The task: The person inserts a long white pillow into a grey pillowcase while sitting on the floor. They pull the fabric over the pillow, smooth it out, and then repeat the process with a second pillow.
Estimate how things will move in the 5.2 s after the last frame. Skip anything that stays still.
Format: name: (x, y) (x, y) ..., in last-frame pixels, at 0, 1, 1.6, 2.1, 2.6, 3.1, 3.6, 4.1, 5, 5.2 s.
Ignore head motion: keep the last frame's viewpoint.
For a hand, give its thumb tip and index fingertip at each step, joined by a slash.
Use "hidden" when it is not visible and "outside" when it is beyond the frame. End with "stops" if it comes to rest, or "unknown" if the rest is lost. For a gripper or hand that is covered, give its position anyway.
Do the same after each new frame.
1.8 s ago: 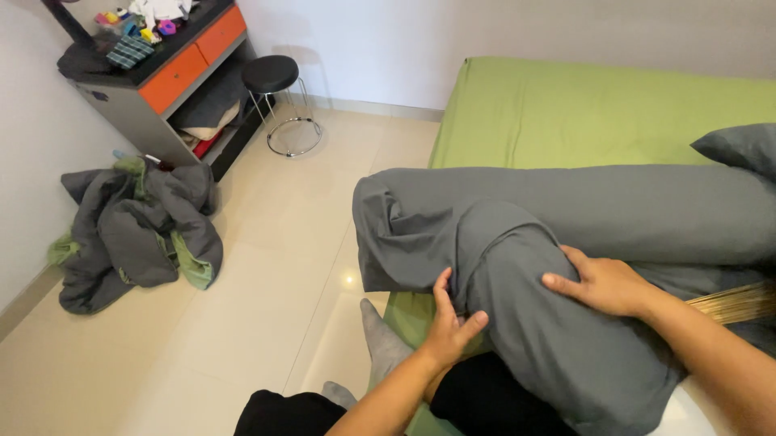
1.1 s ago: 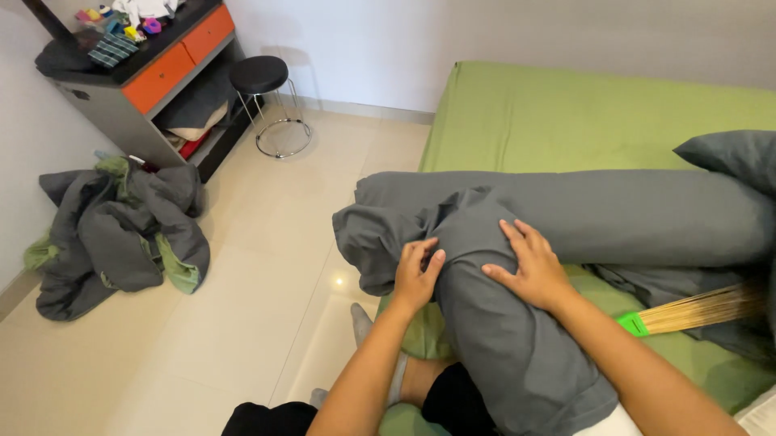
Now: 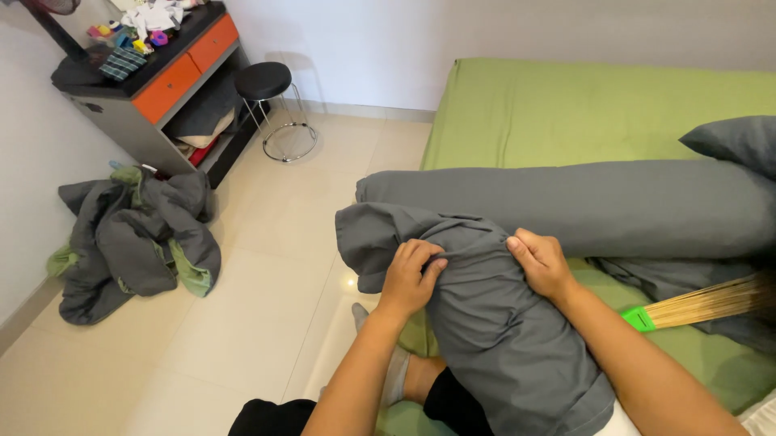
grey bolster pillowcase: (491, 305) (496, 315) (493, 313) (483, 332) (493, 335) (490, 287) (477, 300) (474, 295) (486, 290) (483, 295)
long white bolster pillow: (621, 424) outside outside outside outside (623, 429) (582, 396) (582, 400) (583, 430) (584, 428)
left hand: (442, 260)/(438, 250) (460, 326)/(452, 322) (436, 303)/(431, 301) (437, 267)/(420, 236) (423, 275)/(418, 247) (413, 230)/(411, 198) (413, 228)/(408, 224) (397, 202)/(398, 219) (429, 284)/(423, 277) (477, 341)/(470, 332)
right hand: (513, 242)/(526, 252) (510, 237)/(526, 248) (520, 260)/(498, 251) (486, 318)/(492, 305) (517, 291)/(518, 285) (492, 297)/(504, 233) (445, 233)/(443, 209) (485, 239)/(494, 250) (473, 303)/(458, 232) (495, 284)/(475, 230)

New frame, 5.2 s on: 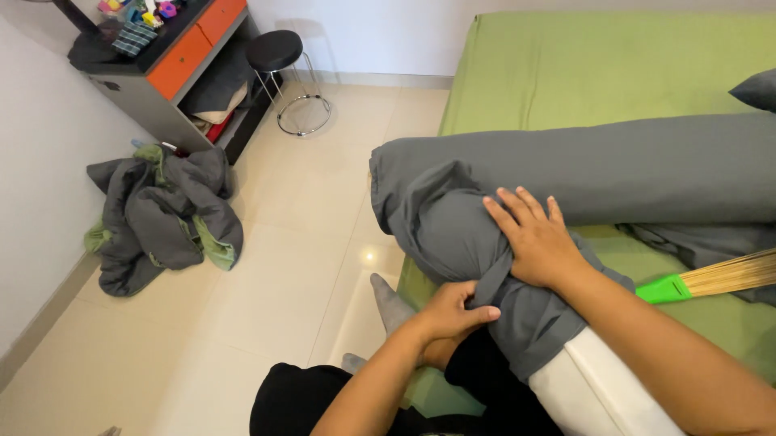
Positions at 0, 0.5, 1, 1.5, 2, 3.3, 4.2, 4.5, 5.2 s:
grey bolster pillowcase: (497, 266) (490, 258) (492, 267) (493, 248) (510, 254) (410, 259) (437, 245) (437, 277) (433, 271)
long white bolster pillow: (597, 394) (585, 390) (586, 394) (602, 400) (607, 385) (558, 338) (575, 206) (578, 241) (606, 248)
left hand: (491, 311)/(484, 302) (433, 264)/(419, 246) (459, 301)/(455, 300) (422, 242)/(409, 232) (433, 234)/(423, 225) (297, 187)/(297, 204) (383, 290)/(357, 245) (391, 287)/(360, 267) (316, 251)/(320, 271)
right hand: (510, 255)/(489, 200) (503, 284)/(494, 267) (485, 277)/(461, 233) (521, 220)/(511, 215) (531, 230)/(528, 193) (587, 314)/(597, 284) (528, 219)/(560, 192) (481, 225)/(511, 207) (582, 180)/(608, 183)

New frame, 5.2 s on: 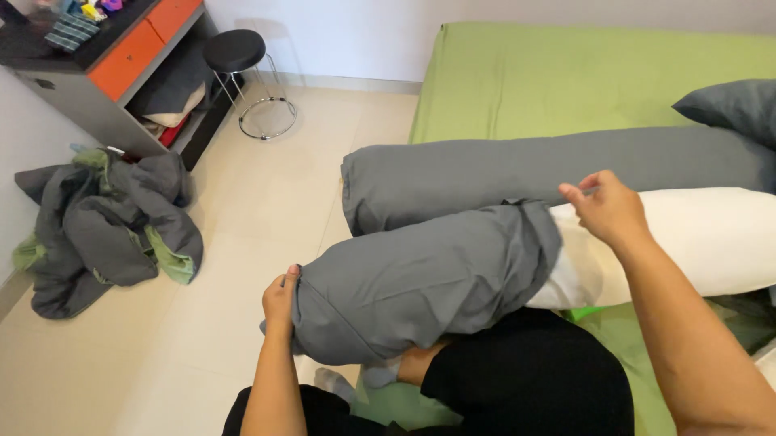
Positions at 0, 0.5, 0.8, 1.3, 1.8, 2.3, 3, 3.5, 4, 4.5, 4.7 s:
grey bolster pillowcase: (418, 282) (413, 271) (464, 272) (454, 302) (449, 301) (442, 300) (457, 283) (524, 277) (497, 286) (500, 295) (508, 304)
long white bolster pillow: (582, 254) (585, 242) (643, 192) (646, 250) (623, 260) (642, 272) (673, 278) hidden hidden hidden hidden
left hand: (294, 265)/(298, 285) (299, 260)/(305, 279) (297, 264)/(307, 279) (293, 288)/(300, 298) (310, 296)/(306, 312) (276, 306)/(292, 323) (278, 263)/(298, 280) (398, 203)/(386, 193) (360, 200)/(354, 204) (466, 208)/(449, 194) (499, 236)/(492, 233)
right hand: (562, 190)/(584, 193) (524, 260)/(526, 264) (664, 214)/(647, 239) (556, 225)/(562, 227) (648, 302)/(652, 307) (547, 231)/(557, 229) (545, 254)/(573, 257) unknown

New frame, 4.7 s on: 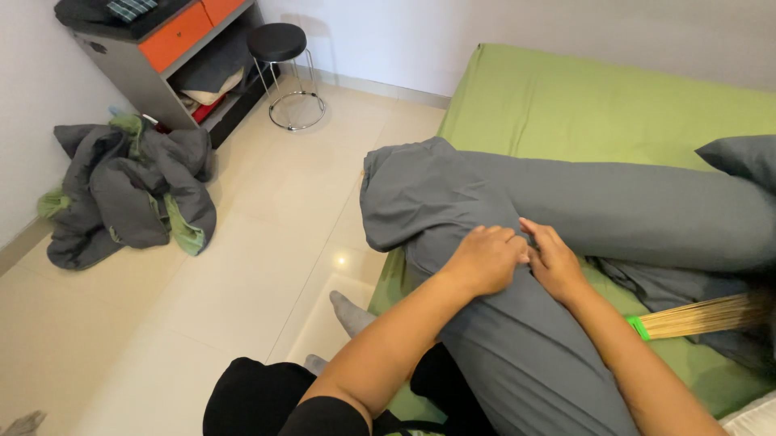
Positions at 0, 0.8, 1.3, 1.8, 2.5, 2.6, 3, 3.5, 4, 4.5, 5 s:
grey bolster pillowcase: (509, 315) (515, 337) (504, 316) (492, 316) (516, 337) (510, 338) (511, 337) (511, 337) (543, 343) (555, 330) (533, 321)
left hand: (510, 247)/(504, 243) (447, 247)/(445, 244) (408, 264)/(404, 265) (400, 282)/(397, 285) (490, 353)/(490, 350) (465, 319)/(465, 313) (411, 288)/(407, 264) (425, 300)/(420, 299) (446, 321)/(434, 294) (472, 285)/(476, 263) (463, 210)/(446, 189)
right hand: (522, 247)/(522, 220) (523, 237)/(501, 220) (516, 246)/(503, 228) (507, 230)/(516, 243) (490, 269)/(478, 256) (488, 262)/(484, 259) (491, 282)/(502, 261) (484, 310)/(480, 242) (569, 278)/(560, 287) (513, 311)/(543, 229) (463, 300)/(475, 253)

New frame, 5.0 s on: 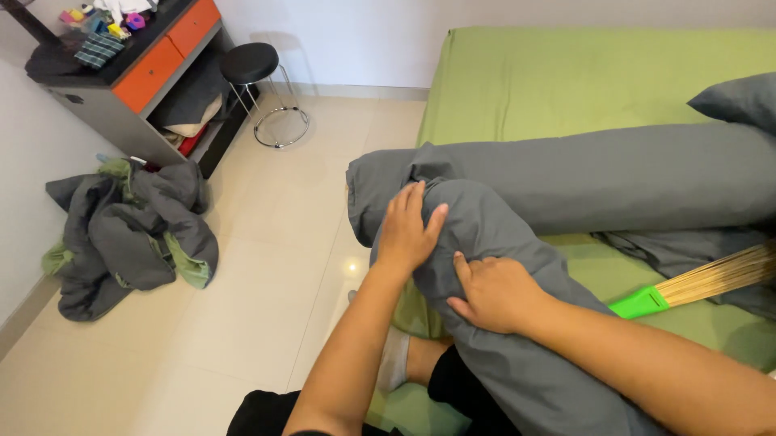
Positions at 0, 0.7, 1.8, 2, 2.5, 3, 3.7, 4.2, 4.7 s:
grey bolster pillowcase: (527, 315) (516, 309) (509, 327) (516, 343) (523, 340) (523, 334) (498, 327) (486, 322) (495, 324)
long white bolster pillow: hidden hidden hidden hidden hidden hidden (420, 201) (370, 235) (406, 213)
left hand: (440, 211)/(420, 192) (521, 254)/(521, 253) (481, 267)/(474, 248) (448, 271)/(444, 245) (503, 289)/(494, 282) (458, 319)/(448, 309) (417, 313)/(411, 309) (416, 308)/(414, 307) (405, 299)/(404, 292)
right hand: (452, 304)/(458, 254) (437, 328)/(432, 304) (496, 230)/(499, 230) (499, 284)/(518, 290) (509, 241)/(486, 225) (529, 256)/(514, 229) (513, 286)/(490, 255) (451, 285)/(436, 261) (470, 272)/(466, 239)

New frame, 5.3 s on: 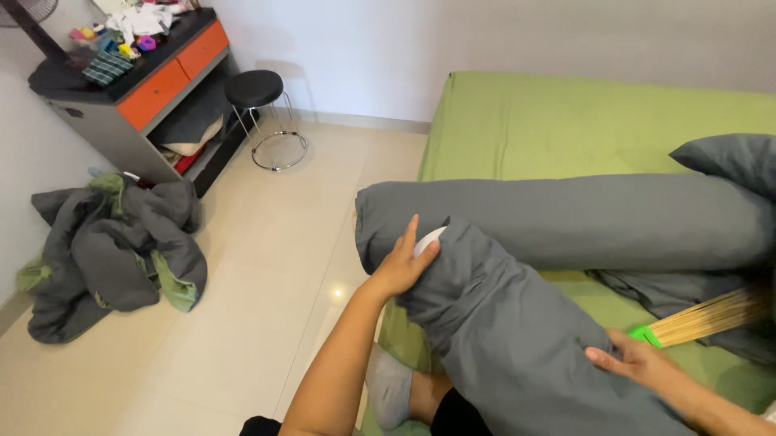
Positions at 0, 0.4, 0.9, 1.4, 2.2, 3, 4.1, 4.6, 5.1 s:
grey bolster pillowcase: (533, 345) (490, 208) (518, 194) (516, 206) (523, 205) (554, 247) (543, 191) (535, 192) (536, 191)
long white bolster pillow: (428, 240) (494, 192) (628, 97) (625, 111) (632, 109) (433, 324) (384, 236) (651, 120) (664, 119)
left hand: (434, 245)/(412, 215) (324, 213)/(317, 190) (405, 291)/(400, 267) (408, 279)/(390, 248) (412, 277)/(381, 248) (432, 333)/(423, 316) (376, 248)/(360, 236) (386, 239)/(378, 239) (395, 264)/(392, 237)
right hand: (601, 357)/(597, 334) (567, 251)/(528, 214) (458, 252)/(477, 219) (444, 247)/(460, 243) (450, 220)/(463, 208) (499, 217)/(504, 211) (497, 226)/(503, 197) (477, 243)/(500, 218) (510, 237)/(518, 240)

